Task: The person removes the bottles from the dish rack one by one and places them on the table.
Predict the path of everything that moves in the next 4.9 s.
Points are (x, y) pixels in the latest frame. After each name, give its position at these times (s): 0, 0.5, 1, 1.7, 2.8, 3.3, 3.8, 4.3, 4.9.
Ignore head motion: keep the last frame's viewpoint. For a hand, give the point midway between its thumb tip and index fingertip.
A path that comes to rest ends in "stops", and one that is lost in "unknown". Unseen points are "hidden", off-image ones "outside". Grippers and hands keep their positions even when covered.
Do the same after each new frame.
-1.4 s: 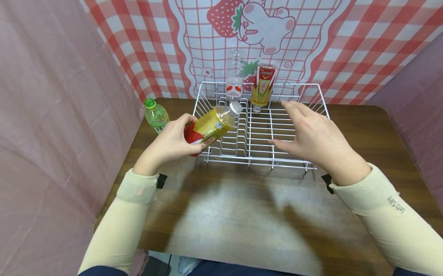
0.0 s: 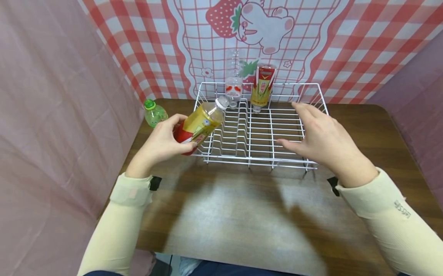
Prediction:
yellow and red labeled bottle: (200, 123) (196, 124) (191, 124) (180, 125) (168, 129) (163, 130) (159, 133) (155, 136) (152, 141)
left hand: (198, 134) (194, 132) (191, 133) (181, 132) (172, 134) (167, 136) (164, 138) (159, 140) (158, 146)
right hand: (289, 124) (292, 125) (300, 128) (317, 134) (320, 140) (326, 143) (331, 147) stops

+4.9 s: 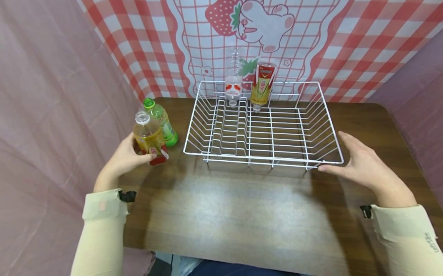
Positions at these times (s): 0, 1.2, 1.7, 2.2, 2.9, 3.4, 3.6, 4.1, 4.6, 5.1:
yellow and red labeled bottle: (151, 140) (155, 147) (157, 150) (159, 151) (161, 152) stops
left hand: (158, 145) (163, 153) (165, 156) (167, 157) (169, 157) (169, 158) (168, 157) (162, 150) (156, 142) (153, 137)

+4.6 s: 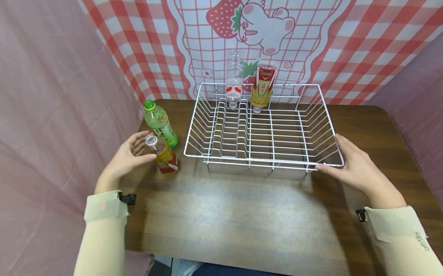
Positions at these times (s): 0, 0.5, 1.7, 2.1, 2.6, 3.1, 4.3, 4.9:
left hand: (157, 144) (153, 138) (153, 124) (154, 120) (160, 115) (166, 112) (190, 104) (197, 102)

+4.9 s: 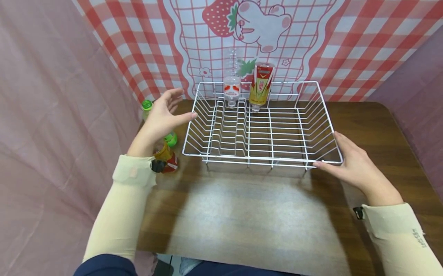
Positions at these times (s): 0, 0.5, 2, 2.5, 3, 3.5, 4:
left hand: (194, 101) (200, 99) (213, 94) (215, 91) (217, 90) (221, 88) (225, 85)

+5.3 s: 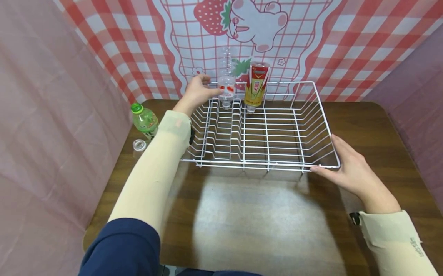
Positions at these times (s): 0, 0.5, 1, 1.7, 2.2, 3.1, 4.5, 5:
left hand: (221, 85) (222, 85) (222, 84) (224, 86) (225, 85) (229, 84) stops

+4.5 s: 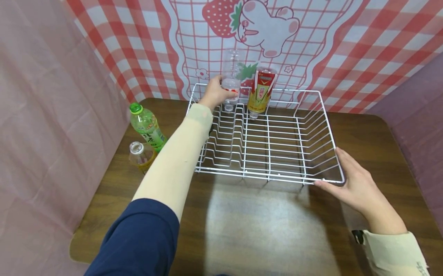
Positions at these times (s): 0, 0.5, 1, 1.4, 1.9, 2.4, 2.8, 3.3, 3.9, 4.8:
clear water bottle with red and white label: (231, 80) (231, 77) (232, 75) (232, 73) (232, 71) (232, 70) (233, 69) (234, 68) (236, 68) (241, 70)
left hand: (236, 86) (235, 85) (235, 83) (237, 81) (237, 80) (237, 78) (239, 77) (239, 78) (241, 79) (244, 82)

